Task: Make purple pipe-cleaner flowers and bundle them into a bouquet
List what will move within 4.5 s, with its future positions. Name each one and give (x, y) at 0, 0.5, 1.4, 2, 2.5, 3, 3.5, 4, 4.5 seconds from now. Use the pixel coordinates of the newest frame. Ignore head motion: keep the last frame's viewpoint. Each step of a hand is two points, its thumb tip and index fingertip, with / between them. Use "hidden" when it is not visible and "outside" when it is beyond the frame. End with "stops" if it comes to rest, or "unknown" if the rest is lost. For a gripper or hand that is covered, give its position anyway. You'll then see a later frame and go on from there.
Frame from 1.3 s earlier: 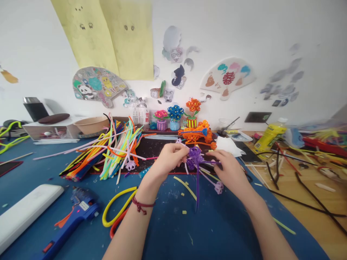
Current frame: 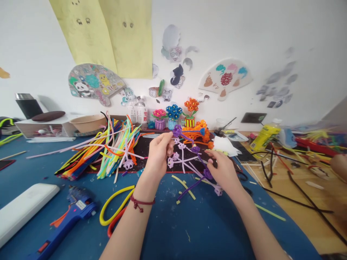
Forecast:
dark purple pipe-cleaner flower: (177, 131) (177, 133) (191, 143) (197, 136) (189, 150) (194, 152) (193, 153) (197, 154) (197, 154)
dark purple pipe-cleaner flower: (208, 174) (205, 181) hidden hidden (215, 157) stops
left hand: (176, 133)/(171, 144) (176, 134)/(171, 143) (187, 139)/(184, 151) (184, 180)/(184, 182) (178, 154)/(178, 158) (177, 156)/(177, 160) (177, 151)/(176, 154) (177, 151)/(175, 159) (179, 154)/(179, 158)
right hand: (211, 163)/(203, 153) (197, 188)/(195, 189) (190, 148)/(188, 141) (194, 140)/(191, 140) (179, 154)/(181, 161) (182, 152)/(184, 161) (180, 156)/(183, 160) stops

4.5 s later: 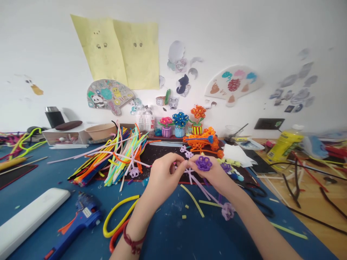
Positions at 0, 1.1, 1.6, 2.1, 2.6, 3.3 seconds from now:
right hand: (187, 165)/(189, 168) (190, 161)/(194, 168) (188, 161)/(192, 170) (188, 160)/(192, 170) (186, 165)/(187, 167) (187, 163)/(193, 174)

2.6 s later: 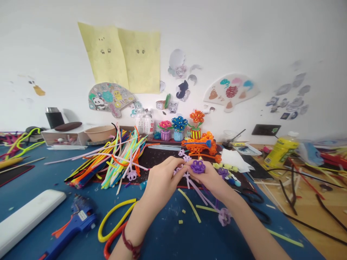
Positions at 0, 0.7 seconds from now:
right hand: (184, 169)/(184, 171) (185, 167)/(191, 178)

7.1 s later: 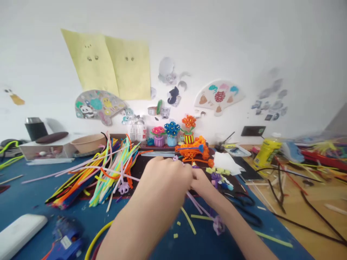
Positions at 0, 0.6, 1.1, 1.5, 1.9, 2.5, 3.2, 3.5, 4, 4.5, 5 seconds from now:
dark purple pipe-cleaner flower: (185, 174) (186, 173) (188, 172) (188, 172) (190, 171) (191, 174) (191, 174) (195, 171) (191, 172) (193, 172) (194, 173)
left hand: (177, 182)/(179, 189) (176, 174)/(177, 176) (175, 175)/(175, 178) (173, 173)/(176, 176) (174, 174)/(175, 177) (175, 175)/(176, 178) (178, 176)/(177, 179) (173, 175)/(175, 179) (176, 176)/(178, 180) (176, 178)/(178, 175) (175, 176)/(177, 178)

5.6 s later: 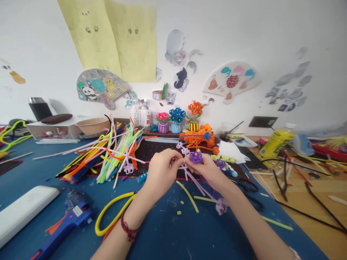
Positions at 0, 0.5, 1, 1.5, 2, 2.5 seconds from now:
left hand: (181, 161)/(183, 163) (183, 159)/(182, 163) (179, 156)/(181, 161) (181, 160)/(184, 160) (181, 163)/(181, 166) (157, 148)/(161, 147)

